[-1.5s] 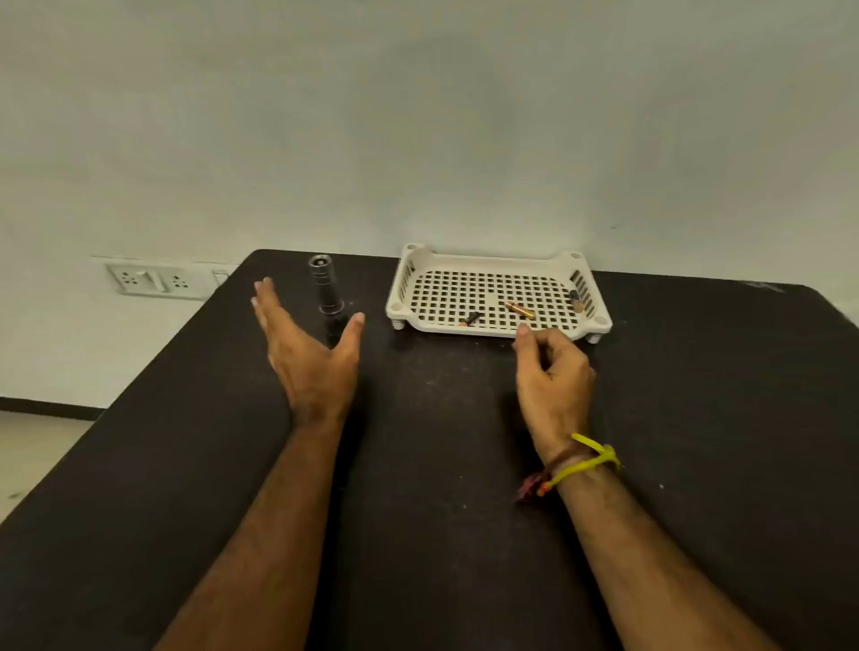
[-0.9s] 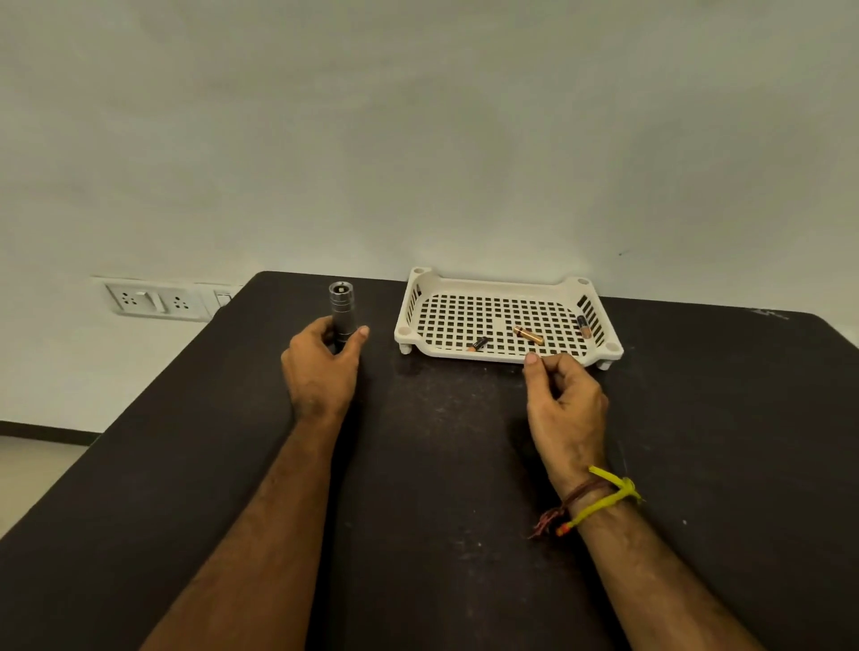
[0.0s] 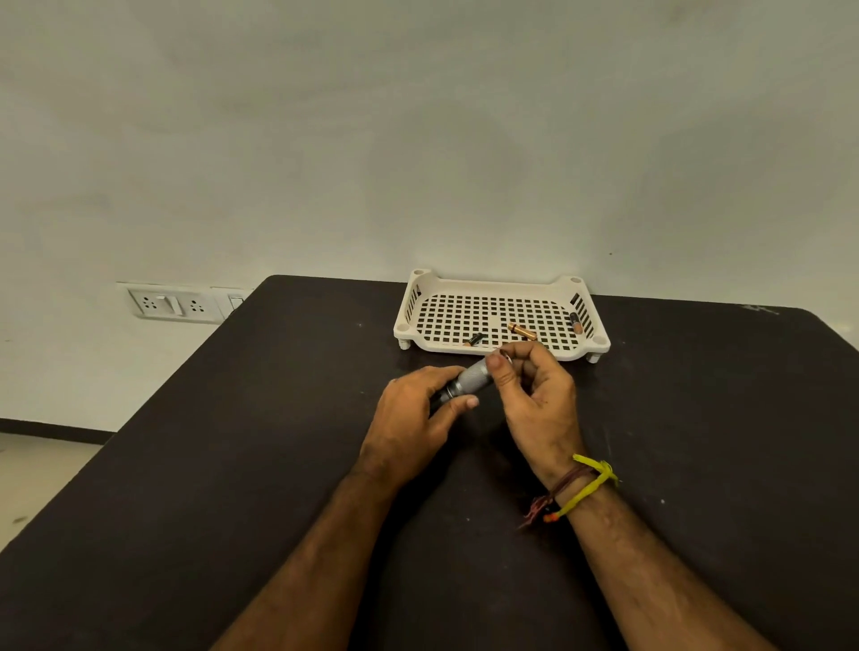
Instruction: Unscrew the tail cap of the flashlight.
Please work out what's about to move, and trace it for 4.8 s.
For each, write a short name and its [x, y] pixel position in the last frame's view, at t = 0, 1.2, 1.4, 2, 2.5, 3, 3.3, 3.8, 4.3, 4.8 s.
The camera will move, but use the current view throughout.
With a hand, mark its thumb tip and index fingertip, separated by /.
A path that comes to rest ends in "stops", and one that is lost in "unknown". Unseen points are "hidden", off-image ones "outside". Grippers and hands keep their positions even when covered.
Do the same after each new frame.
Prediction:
left hand: [476, 396]/[467, 365] [467, 388]/[461, 357] stops

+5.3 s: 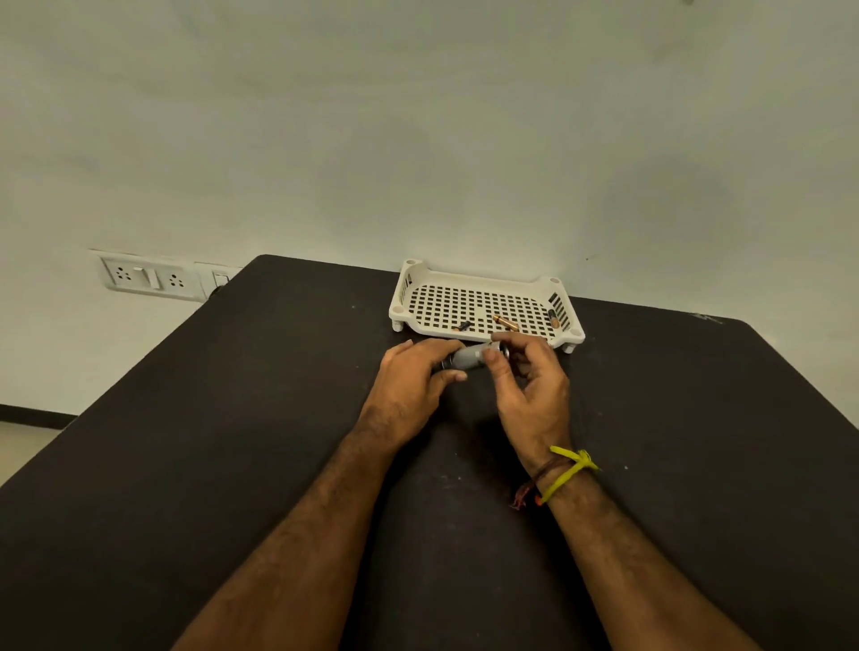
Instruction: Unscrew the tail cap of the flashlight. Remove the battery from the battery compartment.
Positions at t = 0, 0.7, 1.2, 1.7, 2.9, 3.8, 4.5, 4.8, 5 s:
gray metal flashlight body: [464, 358] [468, 358] [471, 372] [476, 367] [455, 360] [467, 362] [378, 335] [366, 342] [371, 350]
round flashlight tail cap: [498, 350] [499, 347] [506, 367] [507, 362] [578, 390] stops
left hand: [463, 369]/[460, 339] [466, 370]/[462, 340] [455, 379]/[458, 351] [453, 378]/[457, 347] [451, 378]/[455, 350] [477, 379]/[457, 325] [390, 343]/[366, 335] [381, 348]/[359, 342] [392, 342]/[330, 308]
right hand: [487, 350]/[494, 332] [503, 356]/[495, 322] [489, 371]/[499, 342] [491, 366]/[502, 339] [552, 384]/[574, 389] [503, 365]/[495, 358] [507, 357]/[514, 360] [506, 354]/[508, 359] [513, 351]/[508, 360]

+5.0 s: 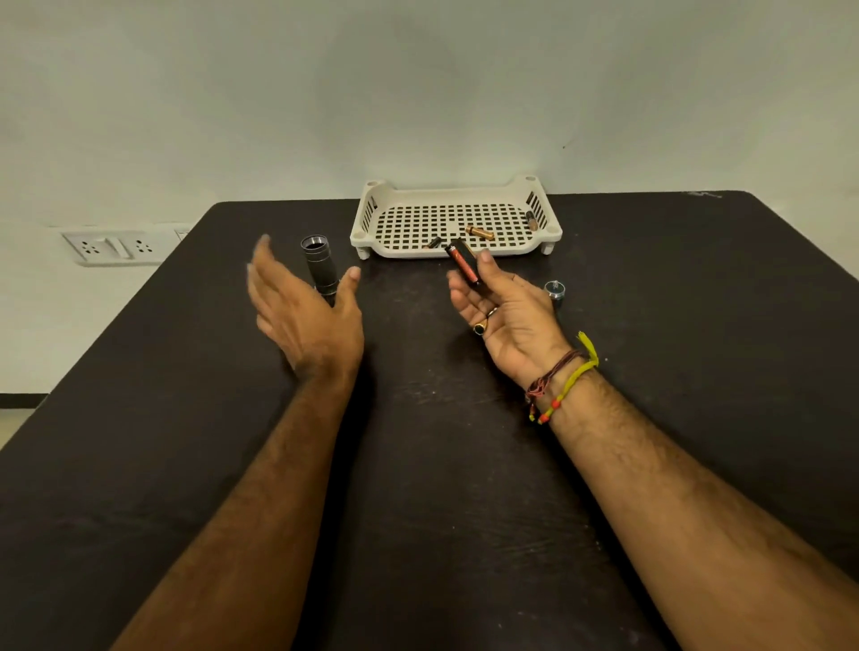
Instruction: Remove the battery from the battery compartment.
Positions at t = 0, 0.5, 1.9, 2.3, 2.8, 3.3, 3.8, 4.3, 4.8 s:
black cylindrical battery holder: [464, 262] [433, 275] [428, 290] [425, 291] [424, 287] [408, 284] [419, 286] [426, 292] [427, 300]
gold AAA battery: [454, 259] [437, 265] [430, 286] [428, 284] [426, 278] [446, 293] [462, 256] stops
red AAA battery: [464, 266] [430, 277] hidden hidden hidden hidden hidden hidden hidden
left hand: [349, 267]/[276, 240] [432, 278]/[427, 250] [428, 287]/[432, 262] [426, 284]/[428, 268] [425, 280]/[418, 264] [402, 279]/[400, 255] [416, 279]/[422, 258] [418, 279]/[431, 261] [428, 289]/[436, 269]
right hand: [476, 256]/[473, 267] [443, 274]/[451, 285] [439, 301]/[437, 283] [440, 302]/[431, 283] [446, 296]/[431, 279] [464, 299]/[454, 288] [475, 280]/[465, 262] [448, 284]/[443, 270] [439, 294]/[436, 281]

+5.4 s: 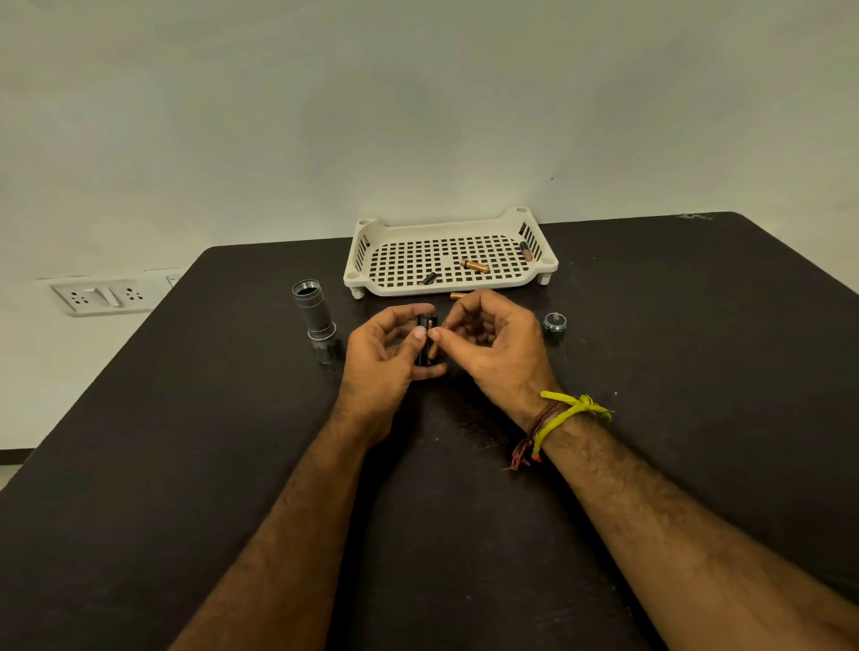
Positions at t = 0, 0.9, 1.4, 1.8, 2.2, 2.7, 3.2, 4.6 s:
black cylindrical battery holder: [425, 340] [416, 329] [418, 326] [417, 325] [420, 332] [426, 341] [427, 338] [409, 312]
gold AAA battery: [435, 345] [448, 305] stops
red AAA battery: hidden hidden [422, 326] [419, 324] [424, 329] [431, 342] [433, 343] [459, 314]
left hand: [423, 330]/[430, 309] [406, 318]/[413, 299] [417, 316]/[423, 295] [414, 316]/[422, 296] [421, 320]/[428, 297] [428, 328]/[432, 306] [429, 329]/[429, 308] [418, 313]/[397, 292]
right hand: [436, 330]/[450, 325] [472, 313]/[463, 295] [451, 318]/[445, 301] [434, 327]/[432, 311] [436, 327]/[430, 308] [440, 327]/[435, 321] [433, 328]/[447, 320] [510, 313]/[494, 286]

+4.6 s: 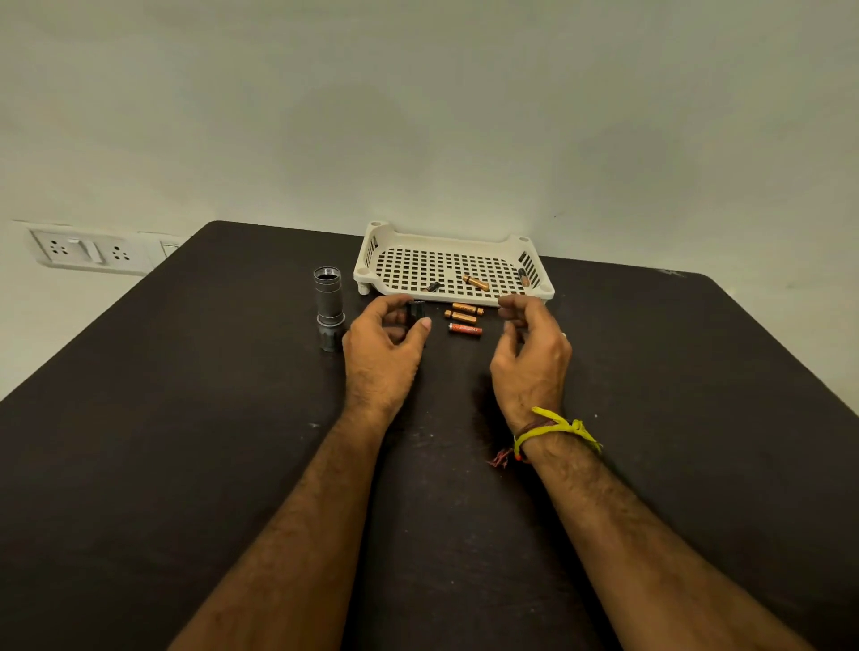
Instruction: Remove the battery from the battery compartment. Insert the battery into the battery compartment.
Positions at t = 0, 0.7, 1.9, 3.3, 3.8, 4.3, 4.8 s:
black cylindrical battery holder: [417, 314] [402, 305] [436, 318] [426, 317] stops
black and copper AAA battery: [432, 287] [426, 284] [473, 294] [430, 312] [433, 309] [425, 306] hidden
left hand: [427, 316]/[409, 293] [412, 303]/[393, 286] [433, 319]/[436, 291] [425, 315]/[428, 285] [449, 315]/[434, 286] [430, 314]/[429, 284] [413, 313]/[427, 288]
right hand: [512, 329]/[501, 302] [437, 291]/[420, 284] [467, 304]/[480, 287] [460, 312]/[450, 305] [486, 294]/[482, 282] [472, 268]/[481, 259] [465, 304]/[467, 285]

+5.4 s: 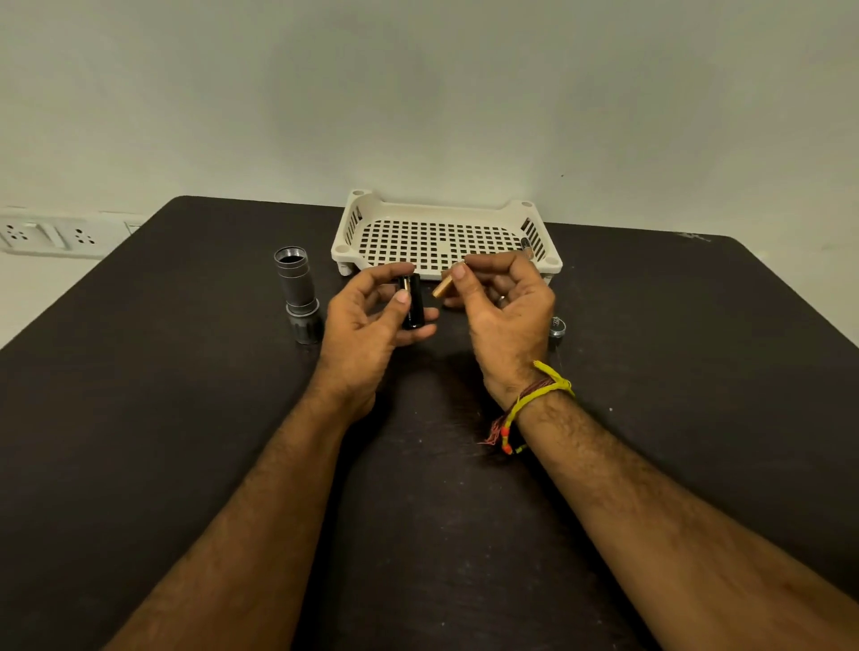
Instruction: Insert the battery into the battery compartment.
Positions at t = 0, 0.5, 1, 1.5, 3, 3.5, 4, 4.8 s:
black cylindrical battery holder: [411, 301] [407, 295] [394, 290] [399, 295] stops
gold AAA battery: [446, 283] [416, 287] [396, 284] [402, 291] [397, 286] [388, 284] [400, 293] [394, 287]
black and copper AAA battery: [526, 247] [526, 247] [526, 247] [526, 247] hidden [468, 271] [454, 266] [424, 282]
left hand: [405, 294]/[411, 269] [394, 291]/[399, 270] [388, 285]/[388, 270] [394, 288]/[388, 273] [406, 289]/[394, 265] [401, 287]/[402, 265] [399, 288]/[402, 261] [405, 297]/[397, 264]
right hand: [459, 269]/[471, 262] [425, 289]/[431, 277] [416, 302]/[413, 290] [423, 297]/[418, 298] [485, 224]/[495, 217] [465, 286]/[466, 250] [452, 273]/[453, 245] [432, 283]/[436, 263]

